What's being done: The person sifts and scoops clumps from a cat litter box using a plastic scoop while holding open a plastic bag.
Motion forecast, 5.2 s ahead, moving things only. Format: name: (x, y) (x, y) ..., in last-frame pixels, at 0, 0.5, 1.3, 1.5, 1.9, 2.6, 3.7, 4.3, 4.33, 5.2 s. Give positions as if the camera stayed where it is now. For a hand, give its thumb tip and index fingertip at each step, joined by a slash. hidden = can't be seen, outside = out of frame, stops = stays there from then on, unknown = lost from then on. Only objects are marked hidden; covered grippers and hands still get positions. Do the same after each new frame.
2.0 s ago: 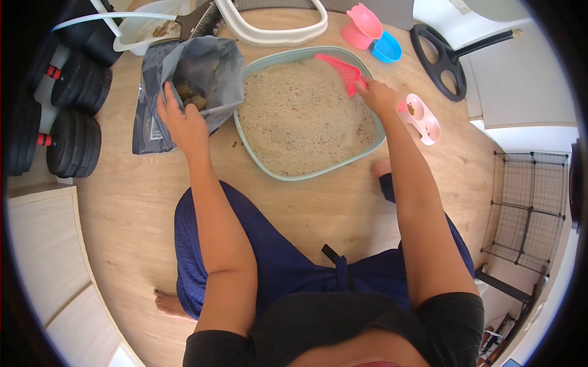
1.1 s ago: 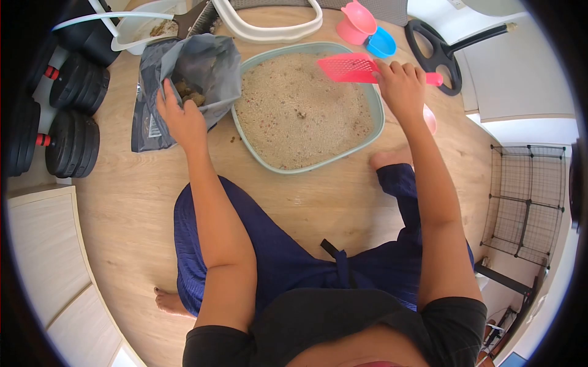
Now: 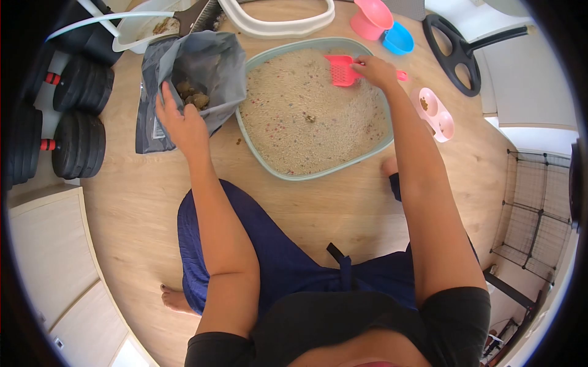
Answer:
pink plastic litter scoop: (351, 71) (349, 73) (377, 64) (369, 63) (362, 62) (360, 70) (359, 93) (343, 113) (345, 112) (320, 63)
small dark litter clump: (310, 118) (310, 118) (310, 118) (310, 118) (310, 118) (310, 118) (310, 118) (317, 117) (323, 117) (324, 75)
right hand: (354, 67)/(357, 63) (360, 79)/(363, 70) (393, 60)/(396, 54) (384, 56)/(384, 50) (378, 51)/(378, 47) (371, 64)/(373, 64) (374, 81)/(376, 78) (361, 109)/(365, 109) (363, 109)/(366, 109) (338, 58)/(343, 55)

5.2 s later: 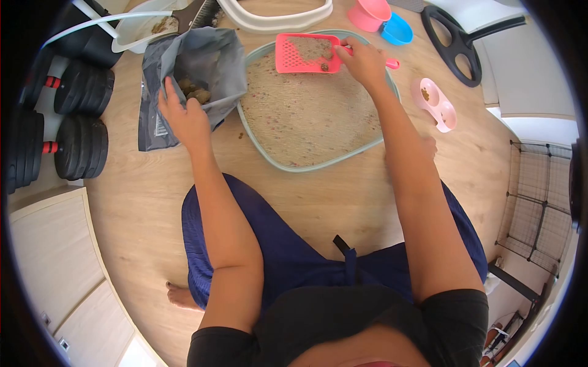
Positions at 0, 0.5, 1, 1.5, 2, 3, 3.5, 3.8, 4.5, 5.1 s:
pink plastic litter scoop: (320, 55) (328, 68) (349, 72) (344, 79) (344, 69) (256, 47) (397, 90) (393, 100) (375, 74) (394, 110)
small dark litter clump: (324, 67) (334, 80) (350, 78) (334, 84) (329, 80) hidden hidden hidden hidden hidden
right hand: (337, 49)/(343, 47) (344, 63)/(348, 63) (367, 70)/(370, 69) (366, 71)/(371, 68) (363, 67)/(369, 64) (289, 66)/(284, 43) (413, 86)/(416, 88) (408, 93)/(412, 93) (396, 70)/(404, 73) (407, 106)/(412, 106)

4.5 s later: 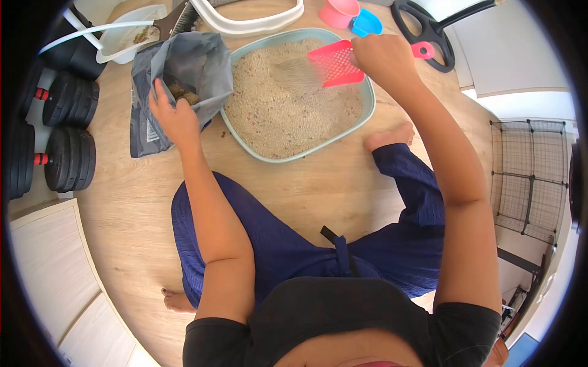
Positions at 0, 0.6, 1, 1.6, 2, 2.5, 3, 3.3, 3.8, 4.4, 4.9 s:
pink plastic litter scoop: (344, 62) (366, 97) (357, 108) (330, 71) (313, 47) (357, 90) (347, 98) (345, 83) (341, 79) (316, 71) (215, 59)
tiny brown litter clump: hidden hidden hidden hidden (318, 100) (318, 100) (325, 87) (339, 73) (338, 84) (299, 83) hidden
right hand: (362, 57)/(370, 59) (379, 92)/(384, 92) (365, 103)/(369, 106) (338, 69)/(348, 69) (335, 38)/(336, 40) (373, 81)/(378, 79) (364, 97)/(368, 102) (364, 83)/(367, 89) (360, 80)/(366, 84) (338, 68)/(346, 70) (246, 68)/(242, 48)

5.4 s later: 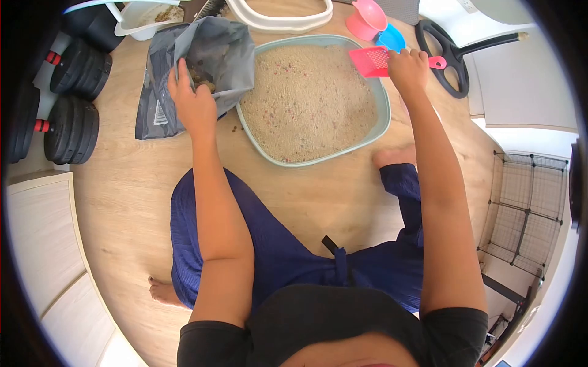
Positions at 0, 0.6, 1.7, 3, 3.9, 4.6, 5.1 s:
pink plastic litter scoop: (377, 61) (363, 88) (381, 106) (366, 81) (346, 87) (298, 133) (335, 109)
right hand: (390, 57)/(393, 56) (372, 82)/(374, 84) (396, 97)/(398, 99) (374, 74)/(383, 79) (397, 106)/(362, 89) (352, 132)/(309, 138) (376, 107)/(342, 110)

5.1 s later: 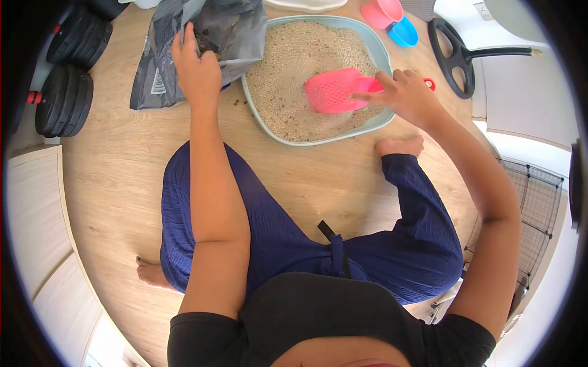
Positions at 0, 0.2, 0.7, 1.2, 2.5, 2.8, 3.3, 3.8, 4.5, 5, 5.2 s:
pink plastic litter scoop: (347, 90) (367, 85) (369, 79) (298, 93) (320, 85) (352, 87) (367, 109) (310, 122) (302, 98) (316, 99) (315, 94)
large sandy litter clump: hidden hidden hidden hidden hidden (287, 73) (287, 73) (287, 73) (287, 73) (310, 67) (313, 70)
left hand: (205, 53)/(191, 24) (205, 52)/(191, 23) (206, 52)/(192, 23) (203, 53)/(191, 24) (195, 54)/(179, 26) (197, 52)/(183, 23) (200, 52)/(186, 23) stops
right hand: (389, 94)/(355, 92) (409, 92)/(377, 87) (418, 89)/(383, 82) (348, 98)/(314, 100) (362, 91)/(327, 88) (401, 98)/(369, 87) (381, 147)/(374, 133) (325, 134)/(312, 139) (313, 111)/(304, 115) (331, 122)/(319, 123) (331, 121)/(319, 123)

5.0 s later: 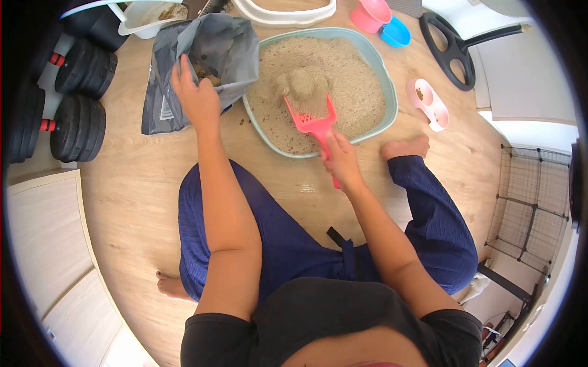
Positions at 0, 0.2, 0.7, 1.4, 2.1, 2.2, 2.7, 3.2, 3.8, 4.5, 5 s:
pink plastic litter scoop: (312, 112) (310, 107) (318, 104) (304, 128) (292, 127) (290, 124) (301, 115) (315, 102) (319, 96) (317, 91) (299, 78)
large sandy litter clump: (301, 83) (305, 85) (311, 94) (293, 119) (275, 111) (273, 109) (286, 87) (316, 102) (318, 95) (313, 89) (295, 76)
right hand: (328, 132)/(318, 135) (328, 131)/(318, 134) (331, 130)/(321, 134) (319, 148)/(317, 157) (301, 141)/(299, 149) (296, 138)/(294, 145) (316, 137)/(311, 147) (330, 128)/(324, 138) (329, 122)/(321, 131) (329, 116)/(323, 123) (312, 105)/(309, 111)

